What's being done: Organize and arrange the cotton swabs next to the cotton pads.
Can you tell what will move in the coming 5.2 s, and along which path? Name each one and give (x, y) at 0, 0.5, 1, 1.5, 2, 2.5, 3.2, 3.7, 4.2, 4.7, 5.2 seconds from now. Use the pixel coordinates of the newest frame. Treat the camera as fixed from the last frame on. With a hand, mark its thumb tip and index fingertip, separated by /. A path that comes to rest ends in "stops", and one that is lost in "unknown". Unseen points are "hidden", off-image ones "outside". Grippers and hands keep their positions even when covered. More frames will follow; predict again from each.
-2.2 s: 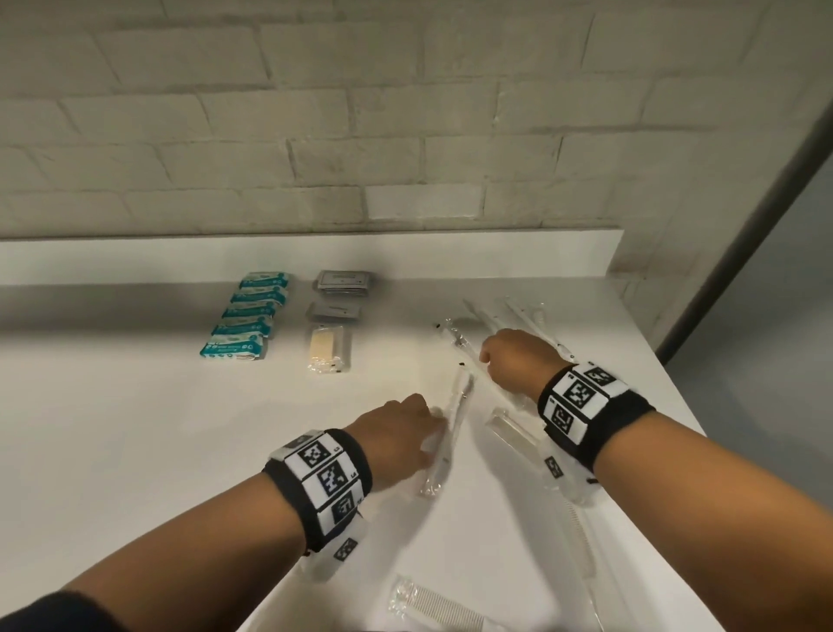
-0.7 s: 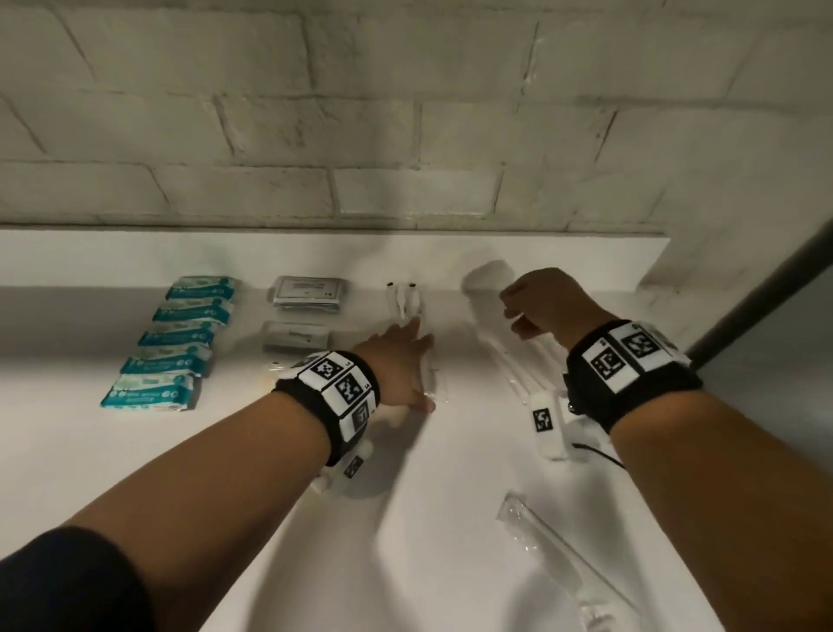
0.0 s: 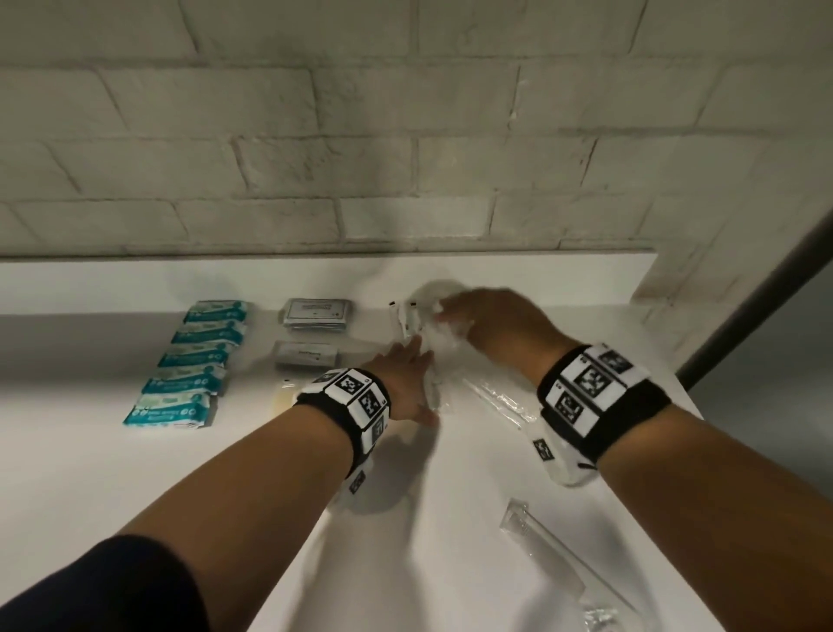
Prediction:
wrapped long white swab: (458, 349) (454, 366) (462, 342) (475, 358) (466, 354) (453, 345) (432, 342) stops
wrapped long white swab: hidden hidden hidden (528, 386) (527, 334) (500, 365) (450, 348) (461, 355) stops
wrapped long white swab: hidden hidden hidden hidden hidden hidden (497, 334) (499, 341) (501, 348) (481, 352) (481, 352)
left hand: (438, 419)/(431, 348) (427, 421)/(429, 349) (429, 425)/(428, 353) (431, 434)/(442, 340) (486, 416)/(473, 367) (486, 418)/(481, 369) (469, 420)/(457, 362) (470, 425)/(469, 355) (475, 422)/(476, 365) stops
right hand: (469, 324)/(434, 310) (487, 352)/(498, 341) (475, 351)/(479, 341) (514, 353)/(516, 344) (508, 304)/(499, 302) (500, 373)/(498, 363) (503, 351)/(507, 339) (484, 358)/(474, 346) (528, 330)/(512, 329) (509, 375)/(525, 352) (538, 349)/(524, 333)

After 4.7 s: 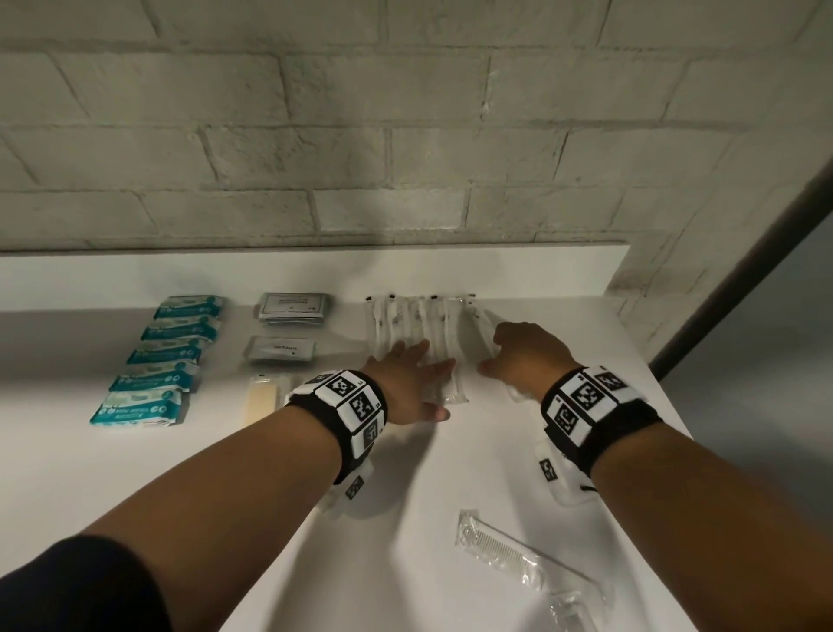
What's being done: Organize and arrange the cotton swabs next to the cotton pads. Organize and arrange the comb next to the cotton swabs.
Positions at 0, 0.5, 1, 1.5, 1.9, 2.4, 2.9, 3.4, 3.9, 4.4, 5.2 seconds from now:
white comb in clear wrapper: (521, 554) (521, 554) (521, 554) (521, 554) (530, 549) (548, 540) (490, 555) (430, 521) (530, 424) (575, 378) (511, 378)
white comb in clear wrapper: hidden hidden hidden hidden hidden outside outside outside (611, 442) (685, 386) (566, 383)
white comb in clear wrapper: hidden hidden hidden (546, 367) (587, 426) (673, 513) (636, 551) (608, 553) (584, 554) stops
left hand: (450, 413)/(453, 357) (450, 412)/(453, 355) (447, 411)/(450, 351) (460, 417)/(454, 373) (520, 576)/(515, 522) (525, 578)/(539, 550) outside/(467, 572) (400, 584)/(387, 542) (574, 479)/(545, 463) (581, 383)/(572, 381) (537, 410)/(521, 372)
right hand: (485, 366)/(501, 343) (513, 340)/(501, 325) (463, 355)/(457, 349) (512, 363)/(536, 336) (587, 445)/(602, 440) (669, 554)/(710, 531) outside/(655, 610) outside (622, 437)/(626, 431) (673, 384)/(704, 369) (572, 408)/(552, 366)

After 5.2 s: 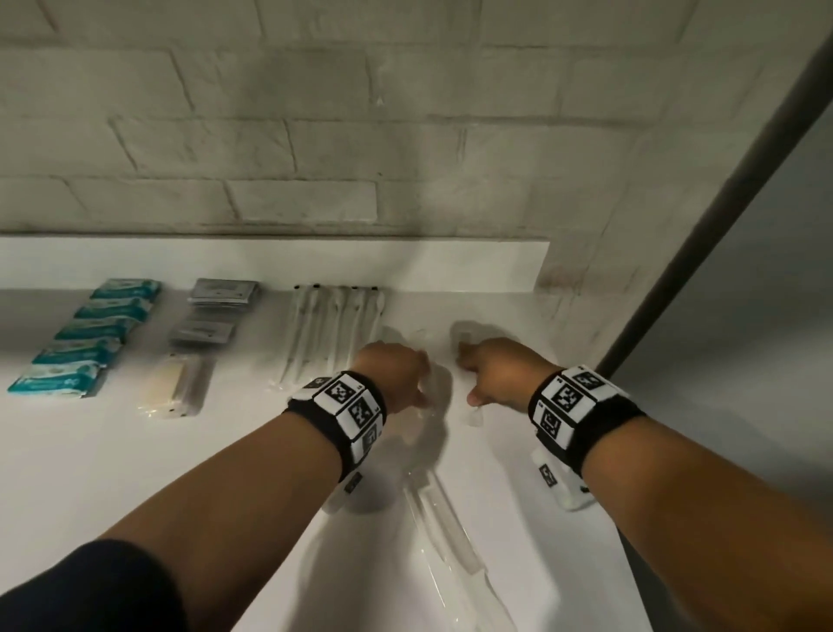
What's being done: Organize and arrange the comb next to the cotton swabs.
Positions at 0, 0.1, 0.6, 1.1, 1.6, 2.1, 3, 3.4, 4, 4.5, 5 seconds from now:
white comb in clear wrapper: (419, 369) (416, 367) (422, 367) (421, 363) (426, 354) (420, 348) (435, 342) stops
white comb in clear wrapper: (469, 375) (463, 373) (453, 370) (451, 365) (453, 358) (446, 351) (463, 344) stops
white comb in clear wrapper: (453, 537) (453, 537) (453, 537) (448, 492) (487, 375) (475, 360) (482, 366) (482, 366) (485, 355) (481, 351) (496, 354)
white comb in clear wrapper: hidden hidden hidden (481, 542) (481, 542) (481, 542) (481, 542) (476, 483) (530, 387) (505, 370) (512, 361)
left hand: (433, 399)/(428, 363) (426, 390)/(423, 358) (431, 401)/(418, 360) (432, 403)/(417, 361) (461, 394)/(451, 357) (456, 399)/(447, 367) (458, 394)/(449, 363) (463, 385)/(451, 364) (505, 411)/(489, 360) (487, 410)/(477, 354) (479, 394)/(476, 350)
right hand: (468, 399)/(461, 359) (466, 401)/(449, 357) (457, 394)/(442, 355) (434, 516)/(431, 484) (484, 390)/(498, 357) (497, 369)/(502, 341) (429, 466)/(451, 449) (468, 484)/(473, 477) (523, 398)/(509, 348) (505, 381)/(495, 336) (399, 548)/(428, 488)

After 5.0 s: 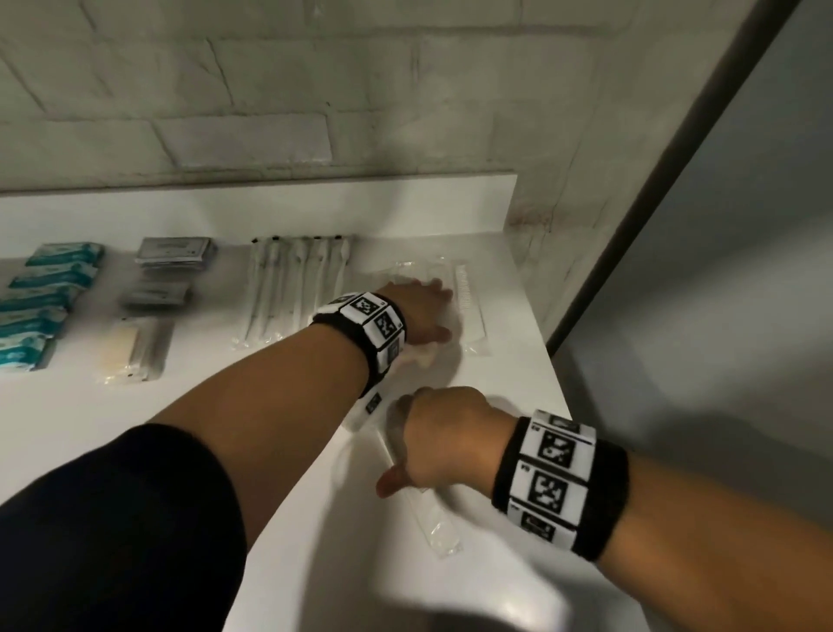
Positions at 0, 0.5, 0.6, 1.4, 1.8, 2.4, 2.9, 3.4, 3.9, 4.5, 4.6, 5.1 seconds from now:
white comb in clear wrapper: (401, 280) (401, 280) (401, 280) (401, 280) (401, 280) (405, 292) (404, 290) (401, 291) (388, 296) stops
white comb in clear wrapper: (427, 280) (427, 280) (427, 280) (427, 280) (427, 280) (433, 287) (438, 289) (431, 289) (410, 295) (406, 289) stops
white comb in clear wrapper: (445, 297) (445, 297) (445, 297) (445, 297) (445, 297) (484, 299) (481, 298) (482, 298) (442, 284) (437, 282) (436, 284) (439, 278)
white comb in clear wrapper: (469, 308) (469, 308) (469, 308) (469, 308) (469, 308) (469, 308) (469, 308) (469, 308) (469, 308) (469, 308) (469, 308) (473, 279)
white comb in clear wrapper: (416, 489) (428, 398) (445, 357) (510, 305) (510, 304) hidden hidden hidden (498, 285) stops
left hand: (450, 336)/(447, 293) (439, 329)/(445, 284) (435, 319)/(447, 286) (479, 319)/(471, 301) (482, 328)/(474, 300) (439, 322)/(444, 290) (439, 324)/(448, 291) (448, 329)/(446, 285) (380, 324)/(384, 296) (401, 325)/(408, 290) (407, 330)/(414, 299) (446, 336)/(455, 301)
right hand: (375, 484)/(402, 428) (439, 393)/(430, 362) (461, 368)/(447, 343) (506, 321)/(504, 273) (513, 326)/(496, 279) (484, 332)/(471, 297) (482, 329)/(469, 294) (478, 328)/(469, 295) (414, 344)/(406, 317) (427, 331)/(426, 302) (438, 333)/(438, 309) (482, 327)/(478, 311)

